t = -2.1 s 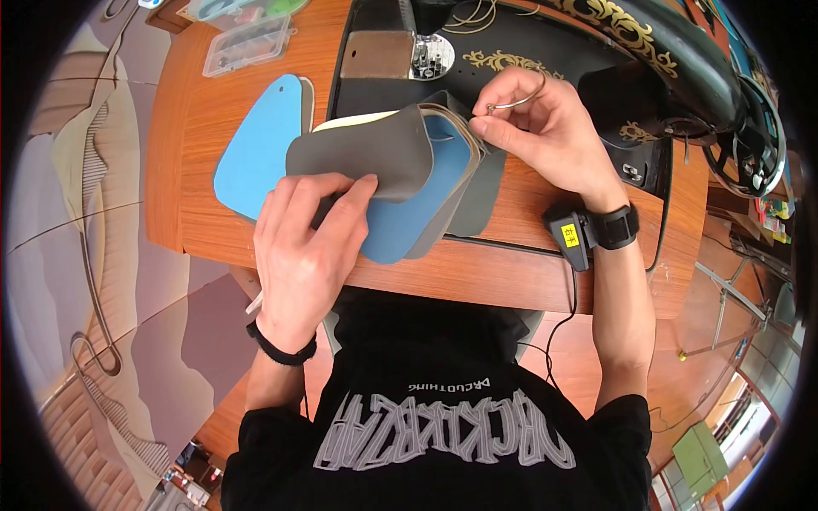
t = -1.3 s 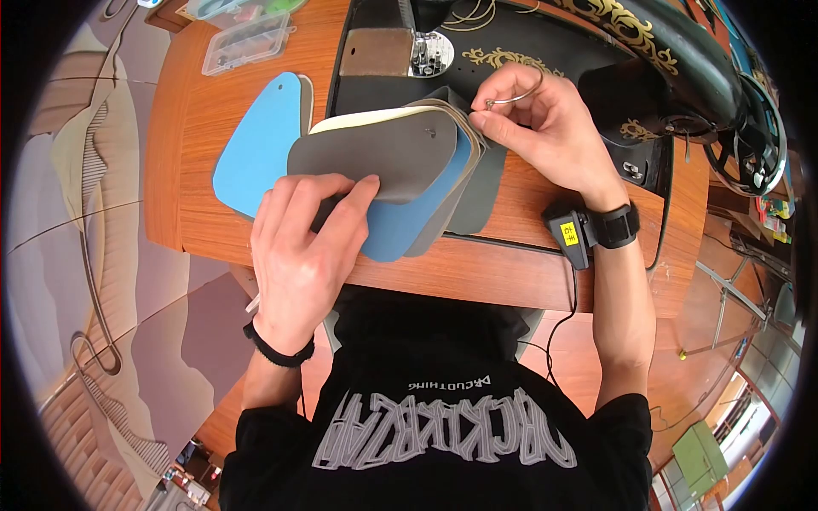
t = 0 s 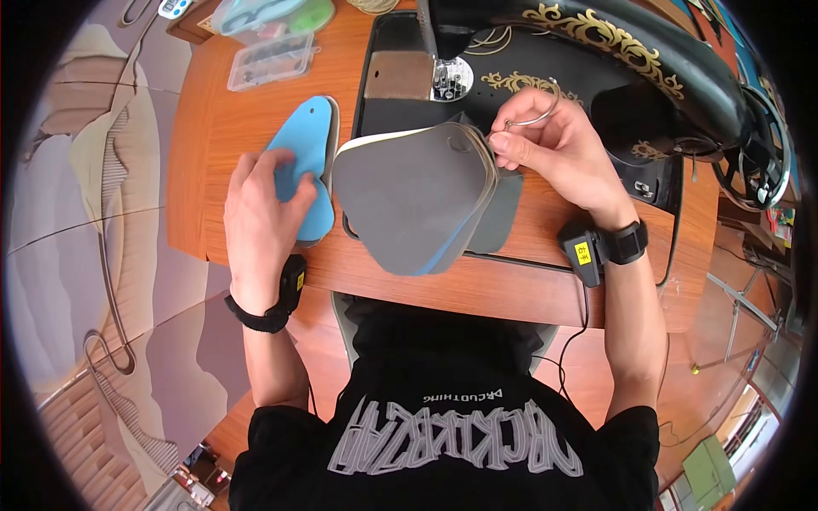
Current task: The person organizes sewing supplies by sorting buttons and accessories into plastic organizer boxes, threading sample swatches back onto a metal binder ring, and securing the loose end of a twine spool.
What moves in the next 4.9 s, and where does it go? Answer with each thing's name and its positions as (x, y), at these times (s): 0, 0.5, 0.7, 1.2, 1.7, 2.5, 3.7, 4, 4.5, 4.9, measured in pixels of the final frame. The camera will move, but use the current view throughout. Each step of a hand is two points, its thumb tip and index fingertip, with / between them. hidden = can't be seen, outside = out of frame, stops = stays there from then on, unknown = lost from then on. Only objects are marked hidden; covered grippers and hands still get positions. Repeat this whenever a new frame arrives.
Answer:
bright blue swatch: (300, 160) (377, 185) (388, 181) (391, 179) (394, 176) (403, 189) (407, 199) stops
olive gray swatch: hidden (294, 157) (294, 157) (294, 157) (294, 157) (294, 157) (298, 166) (291, 168) (372, 175) (394, 162)
left hand: (302, 178)/(284, 157) (350, 200)/(350, 176) (365, 205)/(370, 179) unknown

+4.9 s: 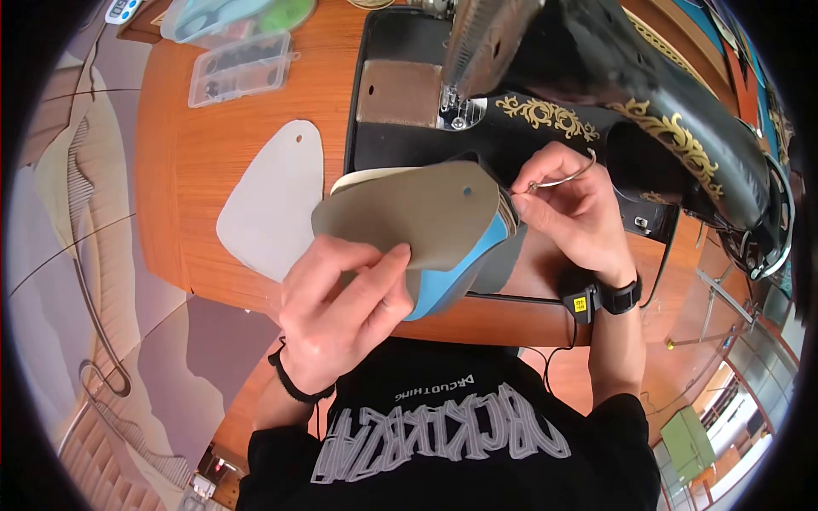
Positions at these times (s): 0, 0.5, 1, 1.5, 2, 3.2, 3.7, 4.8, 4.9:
metal binder ring with sample swatches: (454, 236) (455, 235) (441, 245) (462, 260) (463, 266) (524, 259) (462, 291) stops
olive gray swatch: (404, 220) (404, 235) (403, 251) (403, 251) (403, 251) hidden hidden hidden hidden
light gray swatch: (274, 204) (274, 204) (287, 200) (290, 228) (412, 234) (518, 262) (447, 288) (460, 303) (463, 306)
left hand: (385, 271)/(397, 251) (391, 293)/(408, 269) (298, 228)/(277, 193) (275, 232)/(268, 211) (392, 275)/(414, 250) (454, 307)/(451, 234) (397, 272)/(385, 233) (465, 218)/(460, 207) (472, 220)/(471, 207)
right hand: (513, 205)/(518, 192) (509, 205)/(514, 192) (511, 204)/(519, 190) (512, 206)/(517, 191) (510, 205)/(513, 188) (598, 215)/(587, 191) (521, 212)/(522, 195) (515, 197)/(508, 191) (517, 200)/(507, 195)

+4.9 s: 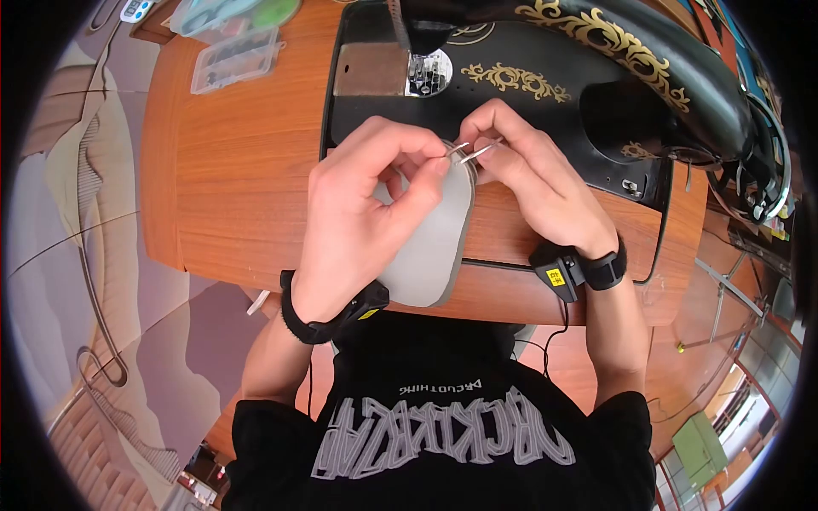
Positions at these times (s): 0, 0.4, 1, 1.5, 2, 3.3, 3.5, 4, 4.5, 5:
metal binder ring with sample swatches: (419, 230) (422, 234) (426, 234) (429, 236) (428, 237) (247, 208) stops
light gray swatch: (419, 243) (424, 247) (426, 245) (429, 246) (428, 247) (246, 214) stops
beige twine spool: hidden hidden hidden hidden hidden outside outside outside (302, 9) (326, 225)
left hand: (434, 168)/(431, 154) (443, 167)/(437, 159) (445, 170)/(443, 157) (453, 161)/(443, 153) (452, 156)/(440, 159) (213, 160)/(206, 138) (231, 145)/(204, 106) outside outside (178, 248)/(254, 145)
right hand: (478, 144)/(472, 146) (472, 152)/(482, 157) (482, 118)/(476, 136) (471, 127)/(469, 143) (473, 138)/(472, 138) (469, 146)/(461, 121) (467, 145)/(465, 123) (465, 146)/(467, 130) (465, 147)/(466, 129) (392, 237)/(332, 128)

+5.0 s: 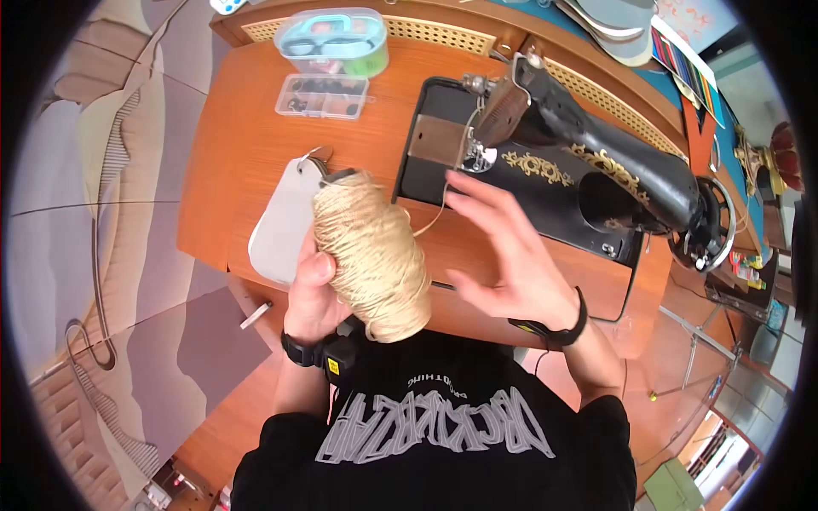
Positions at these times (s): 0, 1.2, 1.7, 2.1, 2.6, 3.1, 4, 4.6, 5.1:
beige twine spool: (371, 255) (447, 243) (461, 244) (447, 235) (453, 246) (454, 255) (486, 294) (477, 297) (453, 262)
left hand: (319, 248)/(362, 184) (457, 282)/(449, 205) (468, 263)/(465, 217) (450, 252)/(442, 203) (454, 266)/(457, 214) (446, 289)/(446, 213) (467, 319)/(485, 279) (464, 325)/(483, 279) (430, 287)/(450, 241)
right hand: (458, 270)/(450, 197) outside/(628, 503) unknown

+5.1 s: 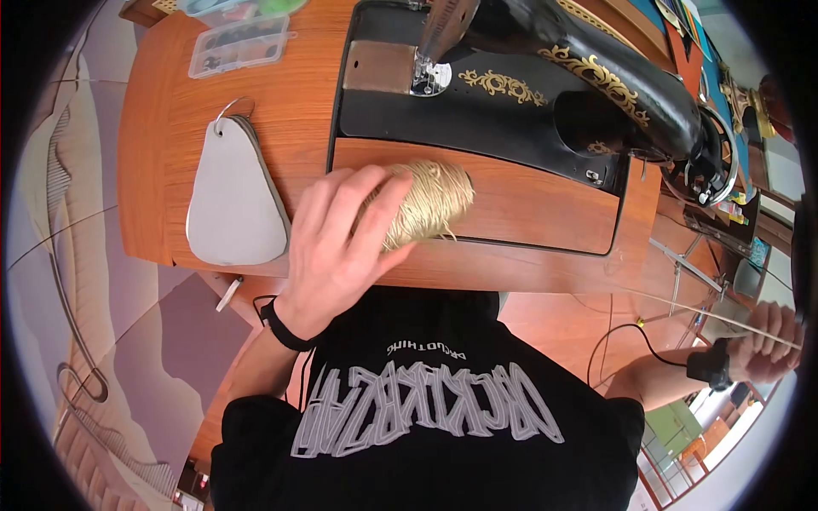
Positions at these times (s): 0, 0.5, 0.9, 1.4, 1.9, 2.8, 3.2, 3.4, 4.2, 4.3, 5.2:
beige twine spool: (417, 203) (395, 193) (389, 193) (379, 181) (440, 269) (430, 238) (407, 219) (384, 167) (435, 257) (411, 193) (430, 221)
left hand: (389, 239)/(404, 181) (383, 234)/(397, 191) (379, 229)/(363, 156) (390, 225)/(352, 146) (418, 292)/(436, 218) (412, 275)/(427, 199) (413, 303)/(329, 133) (394, 221)/(333, 124) (401, 313)/(376, 167) (399, 261)/(339, 134) (405, 260)/(427, 205)

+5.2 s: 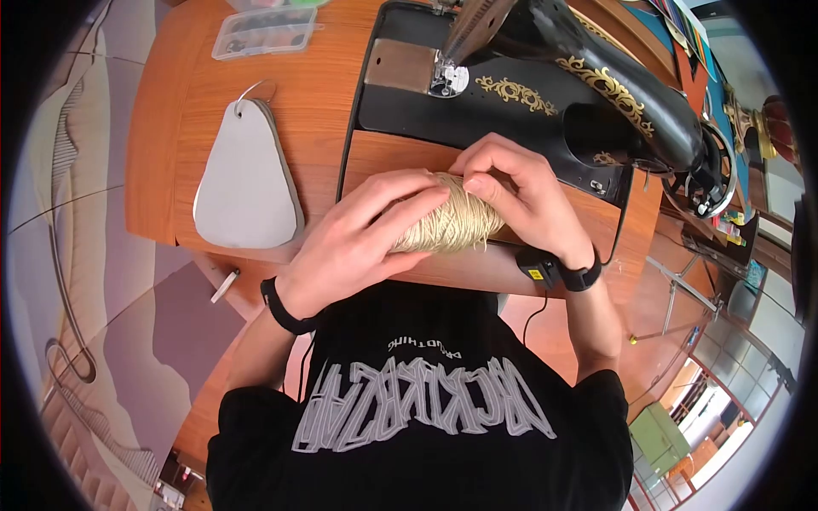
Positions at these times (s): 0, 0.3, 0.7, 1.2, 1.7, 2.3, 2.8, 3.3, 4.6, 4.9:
beige twine spool: (442, 215) (437, 199) (444, 214) (458, 217) (462, 218) (468, 224) (467, 224) (466, 224) (458, 218) (465, 215)
left hand: (413, 253)/(441, 198) (413, 231)/(434, 199) (445, 253)/(428, 210) (444, 239)/(443, 221) (442, 236)/(445, 227) (447, 252)/(448, 243) (447, 259)/(454, 249) (449, 260)/(453, 249) (450, 245)/(453, 233) (454, 236)/(458, 223)
right hand: (462, 186)/(465, 181) (464, 199)/(475, 181) (466, 222)/(484, 205) (462, 240)/(474, 225) (486, 242)/(496, 231) (494, 248)/(496, 238) (498, 268)/(494, 244) (492, 255)/(495, 245) (487, 246)/(492, 234) (490, 244)/(492, 234)

